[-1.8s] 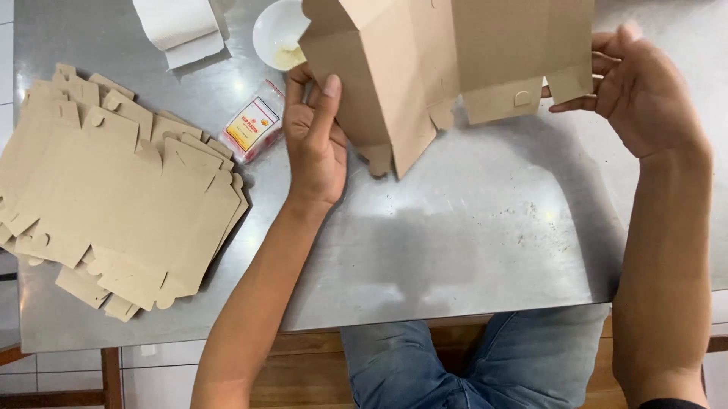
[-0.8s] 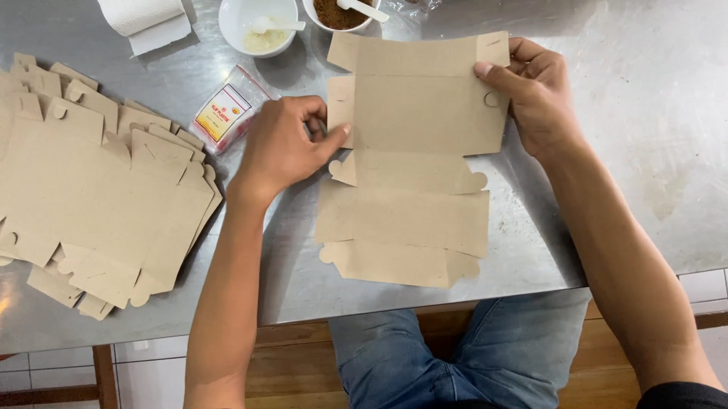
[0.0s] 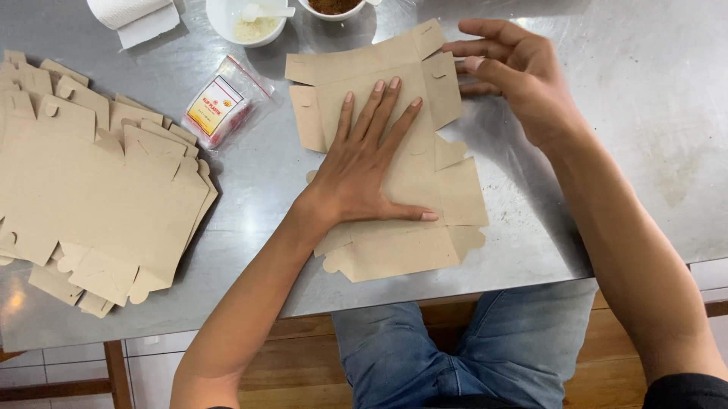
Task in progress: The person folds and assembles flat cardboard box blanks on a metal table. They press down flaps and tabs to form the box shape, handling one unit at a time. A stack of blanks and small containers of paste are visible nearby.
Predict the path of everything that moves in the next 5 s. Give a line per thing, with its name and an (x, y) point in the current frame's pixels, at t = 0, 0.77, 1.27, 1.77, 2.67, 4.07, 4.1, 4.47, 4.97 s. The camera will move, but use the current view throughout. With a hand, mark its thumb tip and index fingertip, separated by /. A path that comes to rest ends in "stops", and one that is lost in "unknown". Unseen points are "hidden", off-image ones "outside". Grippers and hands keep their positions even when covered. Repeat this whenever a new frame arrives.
brown cardboard box blank: (392, 159) (381, 145) (379, 144) (369, 142) (370, 139) stops
left hand: (435, 221)/(418, 99) (427, 199)/(392, 80) (425, 200)/(393, 79) (408, 165)/(387, 81) (398, 174)/(389, 86) stops
right hand: (468, 61)/(458, 28) (460, 134)/(472, 169) (454, 129)/(443, 157) (422, 113)/(412, 94) (410, 160)/(389, 90) (411, 155)/(417, 113) (411, 154)/(417, 113) (413, 166)/(416, 114) (427, 208)/(390, 90)

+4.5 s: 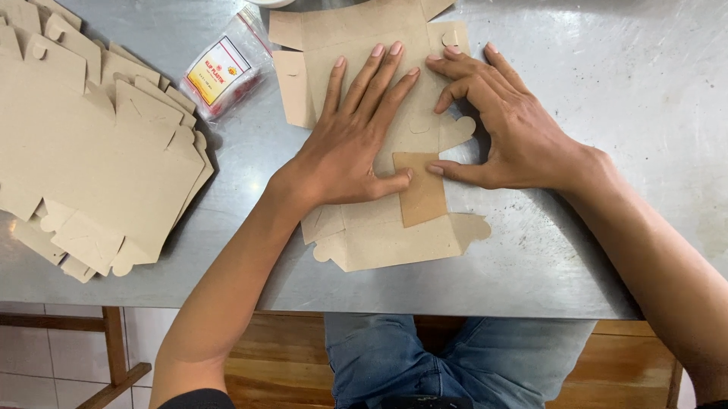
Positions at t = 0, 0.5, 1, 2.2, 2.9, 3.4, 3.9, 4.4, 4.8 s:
brown cardboard box blank: (387, 128) (388, 128) (386, 128) (385, 128) (386, 128) (384, 128) (376, 132) (367, 130) (368, 132)
left hand: (410, 174)/(417, 69) (411, 173)/(416, 70) (412, 174)/(417, 69) (411, 175)/(416, 69) (410, 173)/(417, 69) (411, 172)/(416, 70) (370, 134)/(363, 116) (290, 188)/(272, 184) (301, 196)/(288, 181)
right hand: (429, 170)/(442, 111) (437, 219)/(417, 79) (427, 186)/(422, 70) (429, 196)/(415, 76) (435, 209)/(414, 80) (428, 166)/(416, 81) (429, 176)/(419, 90) (419, 182)/(401, 114) (379, 167)/(368, 134)

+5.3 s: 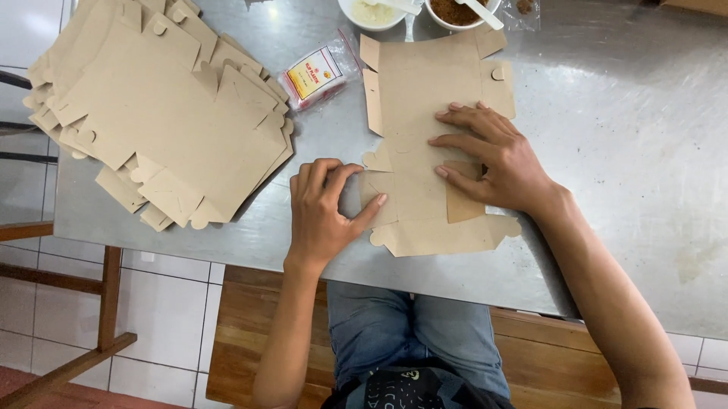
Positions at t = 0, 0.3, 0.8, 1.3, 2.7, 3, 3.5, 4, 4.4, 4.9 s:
left hand: (381, 198)/(362, 171) (387, 200)/(356, 171) (385, 200)/(361, 180) (388, 228)/(391, 181) (412, 214)/(403, 153) (415, 221)/(406, 151) (404, 187)/(397, 142) (408, 191)/(395, 140) (414, 219)/(400, 144) (414, 224)/(404, 148)
right hand: (438, 171)/(434, 147) (439, 170)/(436, 147) (441, 166)/(437, 146) (443, 164)/(438, 145) (426, 191)/(432, 141) stops

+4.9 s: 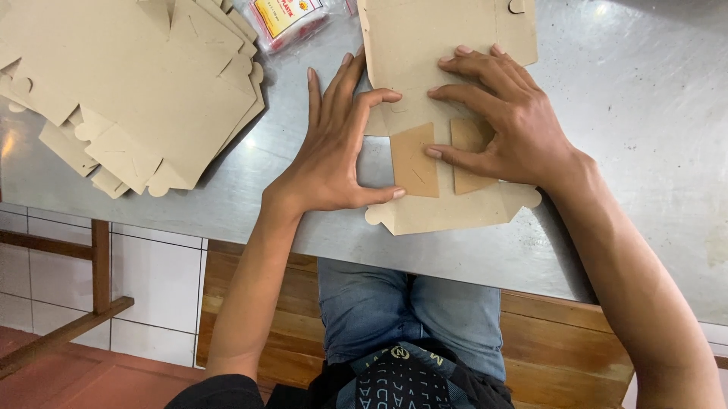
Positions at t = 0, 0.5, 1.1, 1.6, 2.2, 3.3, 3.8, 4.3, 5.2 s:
left hand: (408, 194)/(397, 101) (403, 162)/(394, 102) (394, 134)/(388, 97) (405, 176)/(394, 102) (405, 180)/(393, 104) (405, 168)/(390, 99) (407, 189)/(398, 106) (400, 157)/(391, 106) (402, 170)/(397, 110)

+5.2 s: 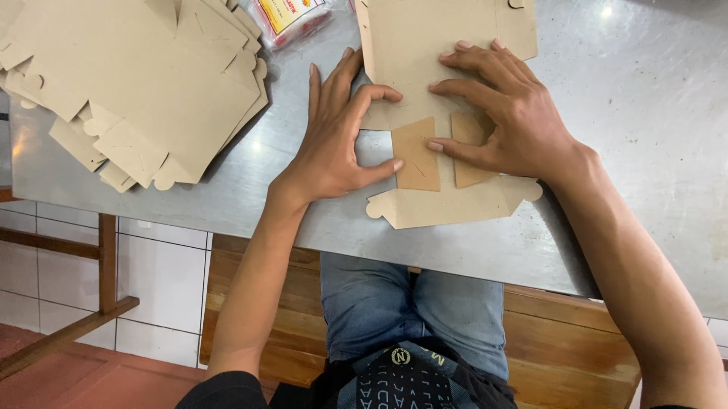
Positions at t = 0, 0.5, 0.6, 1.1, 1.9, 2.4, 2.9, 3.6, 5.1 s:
brown cardboard box blank: (445, 91) (444, 94) (444, 94) (453, 177) (432, 174) (431, 177) (431, 171) stops
left hand: (403, 163)/(397, 103) (410, 190)/(410, 118) (408, 188)/(406, 127) (409, 258)/(369, 184) (353, 122)/(343, 119) (410, 95)/(403, 67) (485, 43)/(433, 72) (464, 91)/(458, 77) (461, 93)/(454, 77)
right hand: (429, 145)/(434, 88) (505, 131)/(458, 105) (516, 128)/(466, 101) (545, 155)/(547, 142) (530, 146)/(537, 150) (497, 153)/(517, 150) (507, 100)/(486, 98) (471, 68)/(481, 36) (477, 95)/(484, 38)

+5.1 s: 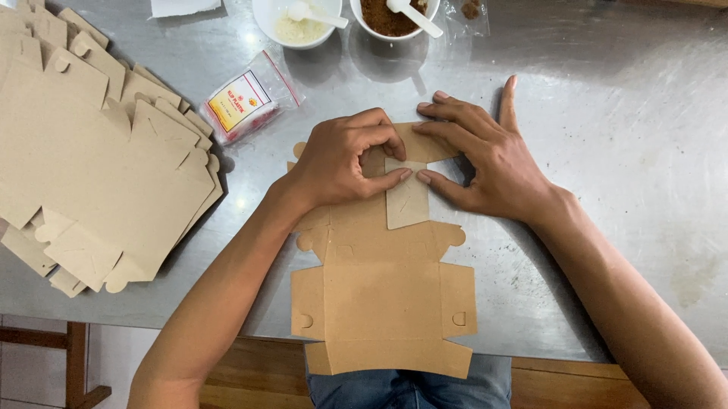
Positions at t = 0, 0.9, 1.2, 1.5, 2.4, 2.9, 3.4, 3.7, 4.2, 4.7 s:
left hand: (405, 173)/(396, 160) (408, 170)/(395, 161) (407, 169)/(398, 158) (404, 168)/(396, 161) (405, 163)/(396, 160) (401, 168)/(394, 161) (401, 169)/(394, 164) (383, 151)/(387, 151) (294, 173)/(282, 173) (297, 188)/(284, 168)
right hand: (419, 174)/(416, 126) (417, 194)/(415, 125) (419, 169)/(418, 118) (416, 177)/(417, 119) (420, 172)/(419, 123) (418, 174)/(417, 121) (418, 210)/(412, 121) (419, 171)/(417, 121) stops

